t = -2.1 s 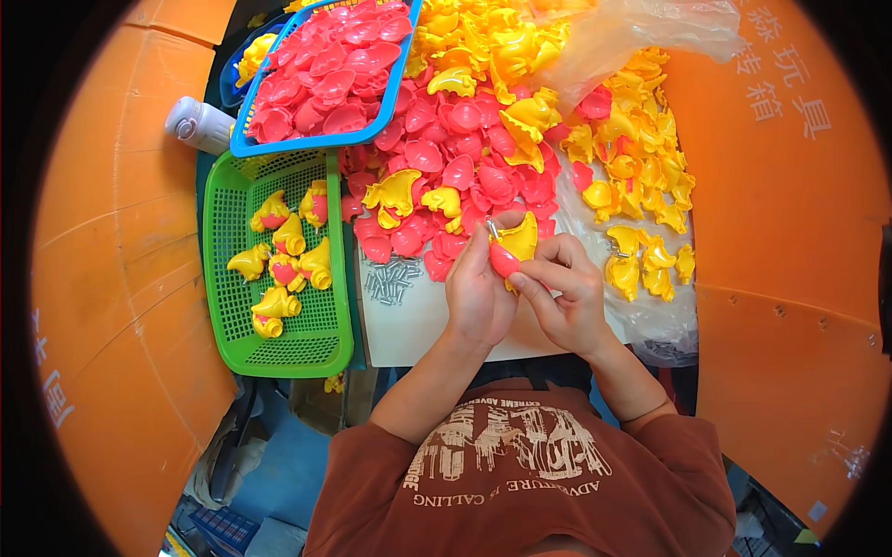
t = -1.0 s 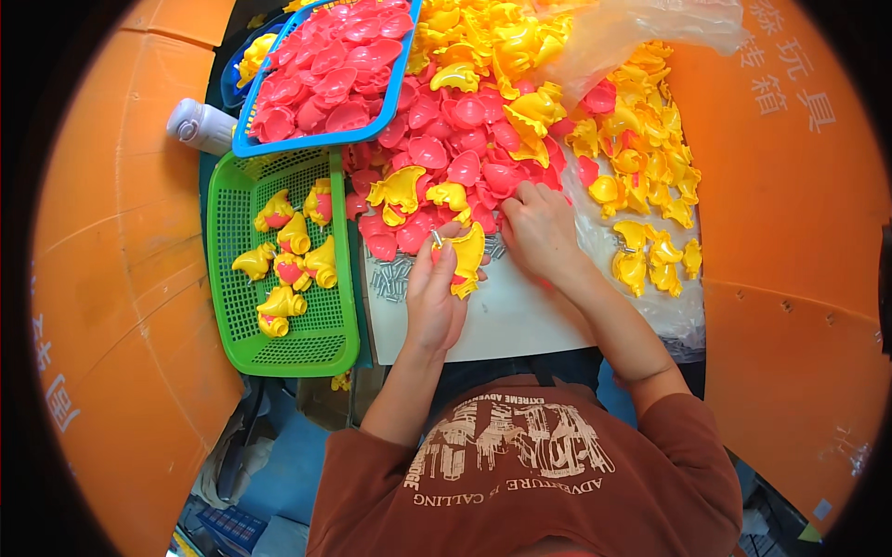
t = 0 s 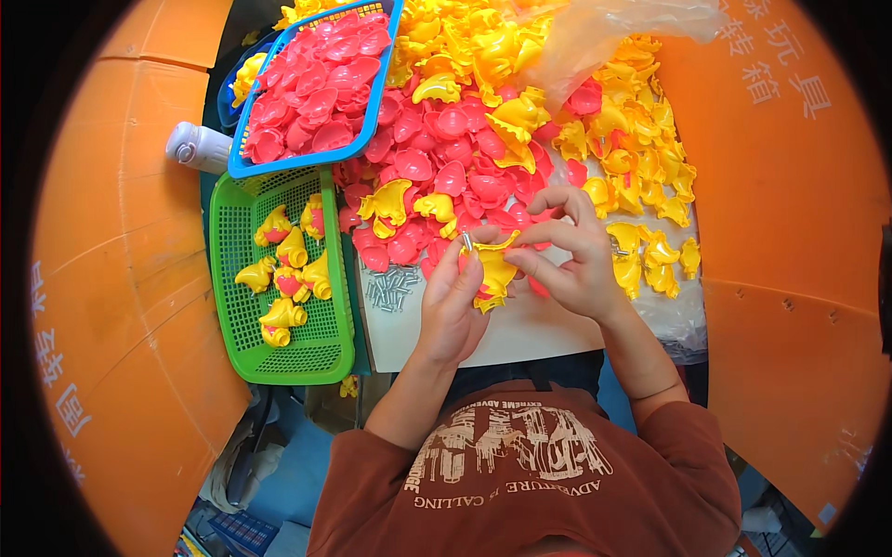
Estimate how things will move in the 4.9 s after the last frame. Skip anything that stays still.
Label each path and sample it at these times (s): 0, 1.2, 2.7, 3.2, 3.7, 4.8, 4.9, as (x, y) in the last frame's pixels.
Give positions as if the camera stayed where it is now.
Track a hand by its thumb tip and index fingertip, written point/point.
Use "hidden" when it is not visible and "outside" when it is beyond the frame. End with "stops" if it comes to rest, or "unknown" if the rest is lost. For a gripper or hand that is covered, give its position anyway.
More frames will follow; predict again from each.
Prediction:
yellow dinosaur toy body with metal pin: (495, 269) (485, 279) (476, 273) (472, 261) (490, 269) (486, 282) (480, 277)
left hand: (468, 254)/(493, 229) (469, 268)/(481, 234) (438, 245)/(475, 229) (426, 244)/(466, 229) (447, 258)/(480, 238) (455, 261)/(477, 251) (445, 252)/(467, 246)
right hand: (515, 257)/(525, 242) (492, 261)/(486, 237) (493, 247)/(488, 231) (524, 246)/(525, 232) (516, 248)/(520, 215) (493, 265)/(479, 240) (488, 252)/(476, 217)

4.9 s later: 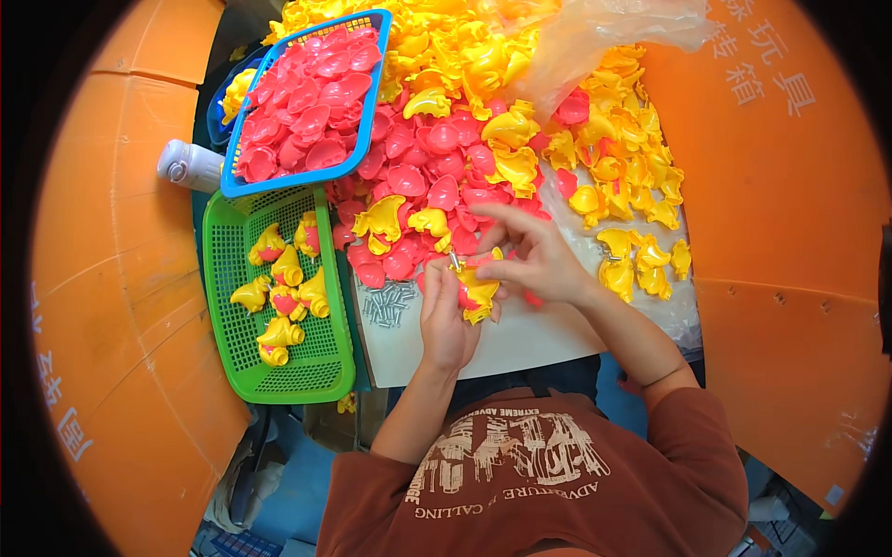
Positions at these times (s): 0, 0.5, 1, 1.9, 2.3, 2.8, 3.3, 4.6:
yellow dinosaur toy body with metal pin: (478, 290) (478, 250) (480, 269) (479, 277) (490, 289) (501, 287) (501, 288) (510, 251)
yellow dinosaur half shell: (514, 168) (504, 214) (496, 266) (485, 274) (497, 291) (508, 292) (507, 291) (516, 251)
left hand: (442, 266)/(463, 259) (445, 245)/(457, 225) (441, 252)/(470, 225) (485, 282)/(483, 245) (495, 297)/(490, 252) (510, 309)/(494, 255) (502, 301)/(496, 257) (518, 273)/(483, 231)
right hand: (485, 265)/(472, 230) (516, 225)/(523, 209) (505, 311)/(494, 246) (504, 321)/(497, 267) (515, 324)/(508, 270) (531, 258)/(506, 232) (530, 256)/(503, 234) (533, 213)/(502, 229)

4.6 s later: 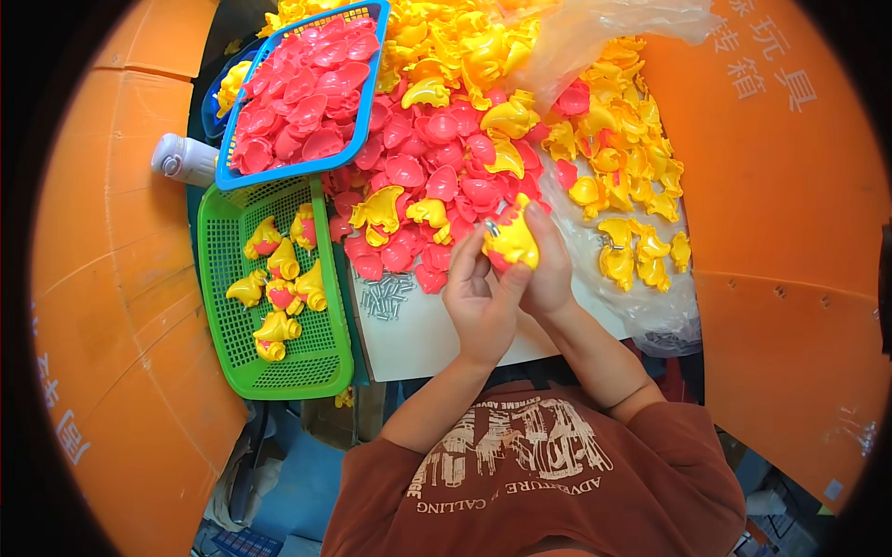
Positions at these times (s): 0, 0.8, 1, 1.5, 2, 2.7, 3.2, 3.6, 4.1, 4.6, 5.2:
yellow dinosaur toy body with metal pin: (510, 242) (513, 253) (480, 227) (325, 276) (320, 343) stops
yellow dinosaur half shell: (517, 242) (518, 254) (483, 225) (328, 275) (320, 343) stops
yellow dinosaur half shell: (506, 157) (506, 157) (506, 157) (506, 157) (506, 157) (505, 157) (496, 250) (467, 245) (457, 245) (472, 248) (432, 210)
pink plastic shell piece: hidden hidden hidden hidden hidden hidden hidden hidden (492, 243) (524, 236) (543, 203)
left hand: (519, 264)/(484, 223) (518, 268)/(497, 229) (456, 235)/(472, 217) (336, 294)/(301, 276) (427, 277)/(417, 253) (470, 246)/(476, 233) (471, 243)/(491, 233) (469, 253)/(463, 235) (462, 227)/(475, 215) (459, 232)/(476, 219) (447, 218)/(424, 196)
right hand: (534, 204)/(503, 220) (542, 177)/(526, 220) (531, 204)/(511, 213) (491, 275)/(492, 229) (540, 271)/(545, 260) (520, 182)/(519, 177) (525, 266)/(516, 253) (503, 170)/(493, 157) (513, 263)/(503, 250) (530, 248)/(528, 240) (554, 221)/(545, 214)

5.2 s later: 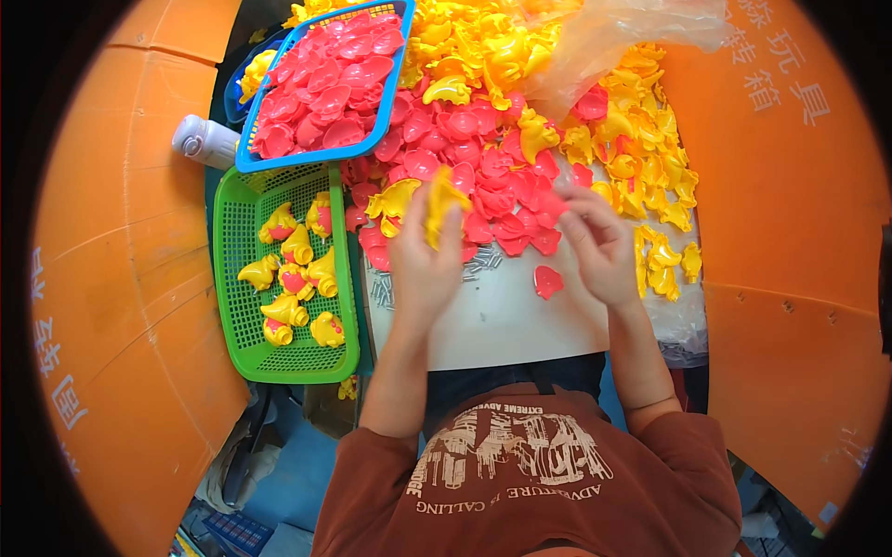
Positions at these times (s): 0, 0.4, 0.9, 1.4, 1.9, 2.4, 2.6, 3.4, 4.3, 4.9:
yellow dinosaur half shell: (443, 203) (397, 187) stops
pink plastic shell piece: (553, 203) (606, 169) (634, 185) (599, 204) (592, 234) (596, 180) (614, 187) (610, 200) (636, 184) (582, 226)
yellow dinosaur half shell: hidden hidden (614, 207) (565, 226) (407, 165) (404, 162) (429, 135) (416, 158) stops
bunch of small yellow shell pieces: hidden hidden hidden hidden (563, 251) (583, 212) (590, 197) (586, 212) (560, 210) (512, 228)
left hand: (459, 214)/(437, 192) (520, 252)/(507, 226) (528, 255)/(524, 237) (556, 216)/(561, 205) (423, 178)/(402, 160) (470, 190)/(457, 172) (456, 147)/(434, 122) (563, 201)/(561, 193) (545, 176)/(566, 176) (495, 200)/(518, 183)
right hand: (563, 221)/(554, 214) (616, 180)/(619, 172) (628, 195)/(638, 193) (592, 212)/(606, 205) (589, 242)/(602, 242) (575, 190)/(589, 193) (603, 192)/(615, 193) (595, 202)/(601, 203) (604, 199)/(599, 174) (589, 178)/(599, 165)

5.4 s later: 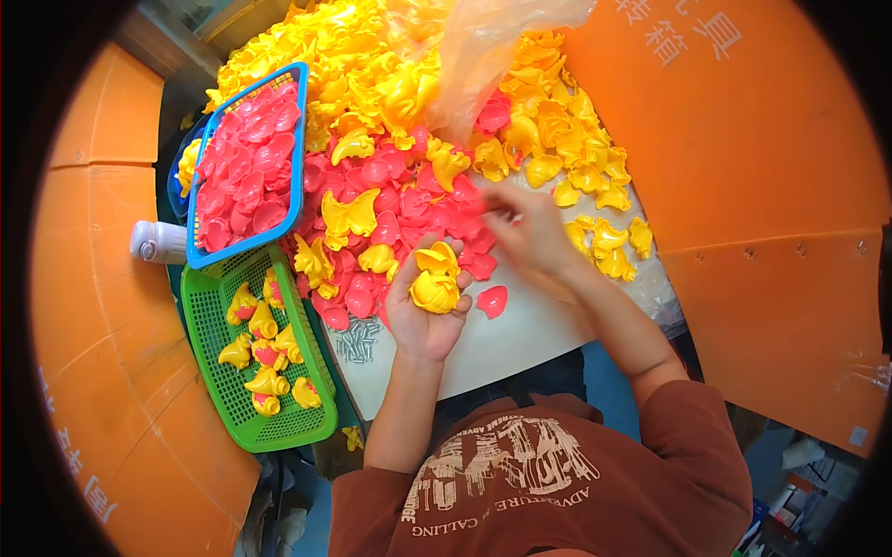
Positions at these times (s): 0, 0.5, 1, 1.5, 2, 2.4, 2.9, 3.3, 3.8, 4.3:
bunch of small yellow shell pieces: (435, 280) (416, 308) (427, 306) (442, 287) (449, 275) (451, 274) (450, 282) (459, 284) (429, 287) (425, 283)
left hand: (408, 258)/(431, 235) (382, 289)/(404, 266) (394, 290)/(419, 266) (408, 265)/(435, 246) (417, 259)/(433, 239) (420, 259)/(437, 239) (420, 263)/(459, 241) (412, 258)/(451, 239) (385, 276)/(410, 249) (401, 263)/(412, 243)
right hand: (487, 219)/(482, 200) (531, 166)/(528, 163) (521, 175)/(523, 157) (482, 231)/(471, 209) (504, 182)/(508, 183) (489, 246)/(489, 240) (458, 310)/(459, 288) (459, 299)/(464, 279) (464, 283)/(464, 263) (449, 281)/(432, 250)

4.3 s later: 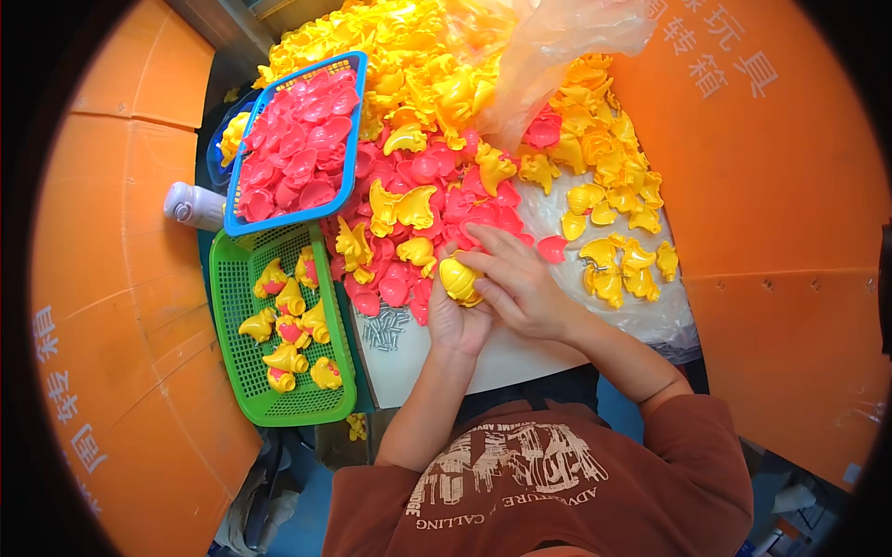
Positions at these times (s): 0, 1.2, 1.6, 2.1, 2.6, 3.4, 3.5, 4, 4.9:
yellow plastic shell piece: hidden (602, 189) (602, 214) (598, 219) (583, 220) (423, 237) (410, 244) (200, 178) hidden
yellow dinosaur half shell with metal pin: (605, 284) (605, 284) (605, 284) (605, 284) (605, 284) (605, 284) (605, 284) (582, 256) (537, 205)
left hand: (436, 258)/(448, 240) (215, 157)/(209, 153) (518, 253)/(518, 237) (581, 218)/(582, 211) (533, 246)/(538, 243) (384, 204)/(428, 188) (373, 208)/(414, 195) (218, 151)/(213, 161) (499, 304)/(502, 280)
right hand: (483, 280)/(470, 248) (589, 196)/(586, 172) (597, 215)/(599, 197) (599, 225)/(601, 207) (582, 221)/(580, 210) (412, 253)/(397, 206) (405, 238)/(401, 181) (480, 222)/(491, 150) (519, 227)/(549, 179)

